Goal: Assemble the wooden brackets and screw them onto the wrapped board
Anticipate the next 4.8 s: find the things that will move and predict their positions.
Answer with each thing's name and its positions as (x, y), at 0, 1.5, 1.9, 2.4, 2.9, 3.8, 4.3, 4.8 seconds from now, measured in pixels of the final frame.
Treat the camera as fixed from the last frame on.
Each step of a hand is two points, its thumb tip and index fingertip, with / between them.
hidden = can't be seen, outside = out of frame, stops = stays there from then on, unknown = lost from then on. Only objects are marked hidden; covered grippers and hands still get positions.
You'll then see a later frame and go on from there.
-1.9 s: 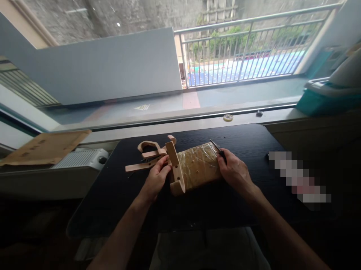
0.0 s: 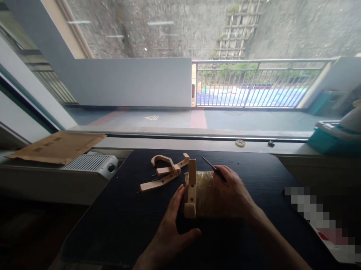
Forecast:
plastic-wrapped wooden board: (206, 194) (220, 191) (228, 189) (231, 190) (232, 186) (233, 187) (233, 188) (231, 191)
curved wooden bracket: (192, 194) (228, 213) (234, 214) (236, 216) (239, 215) (242, 216) (241, 215) (238, 217)
black screwdriver: (217, 172) (226, 165) (262, 210) (262, 211) (260, 211) (281, 222) (285, 226) (263, 221)
small screw: hidden (173, 192) hidden hidden hidden hidden (231, 208) (226, 214)
left hand: (195, 228)/(183, 188) (166, 198)/(166, 194) (216, 204)/(219, 204) (222, 209)/(226, 209) (231, 215)/(233, 222) (238, 211)/(236, 221) (233, 218)/(232, 213) (229, 215)/(230, 220)
right hand: (218, 175)/(214, 170) (226, 168)/(220, 162) (258, 216)/(250, 200) (257, 217)/(247, 205) (257, 218)/(248, 205) (289, 230)/(275, 220) (293, 235)/(280, 223) (276, 228)/(258, 220)

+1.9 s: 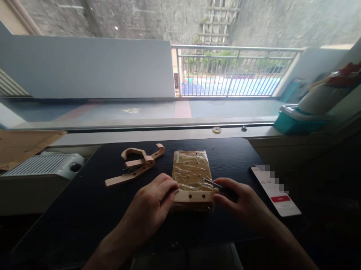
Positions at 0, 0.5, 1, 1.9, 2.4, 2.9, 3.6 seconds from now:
curved wooden bracket: (195, 197) (197, 197) (201, 196) (204, 196) (203, 196) (200, 198) (199, 200)
black screwdriver: (221, 189) (221, 190) (220, 190) (235, 196) (238, 199) (217, 198) (210, 197)
left hand: (177, 190)/(182, 189) (182, 194)/(188, 193) (193, 197)/(194, 204) (199, 193)/(198, 202) (195, 200)/(196, 195) (191, 198)/(193, 202) (192, 198)/(190, 204)
right hand: (216, 194)/(214, 182) (215, 196)/(210, 186) (215, 196)/(211, 186) (240, 202)/(231, 195) (243, 205)/(234, 197) (227, 202)/(214, 198) (218, 198)/(215, 202)

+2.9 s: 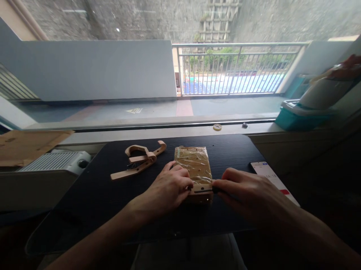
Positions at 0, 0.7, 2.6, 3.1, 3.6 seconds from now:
plastic-wrapped wooden board: (195, 169) (192, 168) hidden (180, 162) (181, 164)
black screwdriver: (214, 189) (208, 188) (188, 184) (187, 184) hidden
right hand: (223, 192)/(212, 189) (215, 188)/(212, 192) (194, 181)/(194, 191) (194, 183)/(194, 191) unknown

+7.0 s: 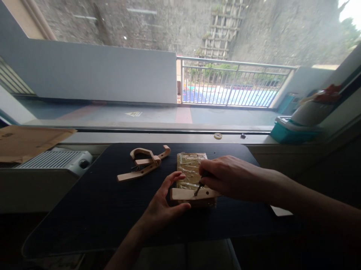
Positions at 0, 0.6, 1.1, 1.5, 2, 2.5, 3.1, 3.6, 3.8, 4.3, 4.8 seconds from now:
plastic-wrapped wooden board: (191, 175) (191, 174) (192, 157) (192, 150) (194, 151) (194, 149) (195, 149) (193, 151) (193, 155) (187, 158) (188, 155)
curved wooden bracket: (197, 194) (197, 194) (195, 172) (191, 167) (195, 169) (195, 169) (198, 167) (192, 168) (194, 171) (196, 174) (201, 171)
black screwdriver: (202, 181) (202, 180) (200, 155) (198, 154) (202, 154) (204, 155) (202, 158) (201, 155) (200, 157) (200, 161) (201, 161)
small screw: (196, 194) (196, 194) (196, 194) (196, 194) (196, 194) (196, 194) (196, 194) (196, 194) (196, 194) (196, 194) (197, 172)
left hand: (189, 203)/(183, 172) (190, 205)/(191, 186) (191, 187)/(185, 159) (189, 176)/(183, 154) (187, 177)/(190, 164) (186, 179)/(189, 168) (190, 171)/(193, 166) (188, 179)/(192, 160) (188, 183)/(193, 165) (189, 183)/(187, 163) (198, 175)/(198, 178)
right hand: (205, 181)/(209, 184) (209, 179)/(211, 181) (206, 156)/(205, 159) (207, 152)/(205, 157) (207, 152)/(201, 157) (208, 156)/(201, 160) (208, 157)/(203, 163) (206, 155)/(204, 160) (204, 156)/(204, 160) (206, 162)/(201, 165) (206, 163)/(200, 166)

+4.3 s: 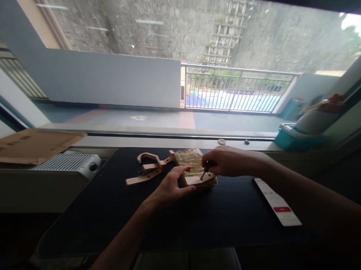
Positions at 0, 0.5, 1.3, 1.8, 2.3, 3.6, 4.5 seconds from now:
curved wooden bracket: (202, 179) (207, 177) stops
left hand: (195, 188)/(192, 168) (203, 181)/(204, 183) (204, 181)/(205, 182) (205, 182)/(204, 184) stops
right hand: (213, 168)/(207, 171) (213, 169)/(207, 172) (210, 164)/(210, 166) (210, 162)/(209, 165) (208, 162)/(205, 165) (206, 162)/(208, 165) (211, 164)/(209, 167)

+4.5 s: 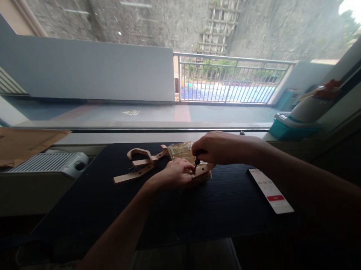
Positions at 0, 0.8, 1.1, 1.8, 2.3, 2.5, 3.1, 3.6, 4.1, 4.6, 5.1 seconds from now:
right hand: (202, 158)/(200, 162) (197, 160)/(195, 163) (196, 157)/(198, 160) (200, 161)/(197, 162) (195, 159)/(198, 161) (198, 162)/(197, 164) (197, 159)/(198, 162) (201, 165)/(197, 169) (206, 164)/(202, 168) (200, 163)/(199, 162) (197, 159)/(200, 161)

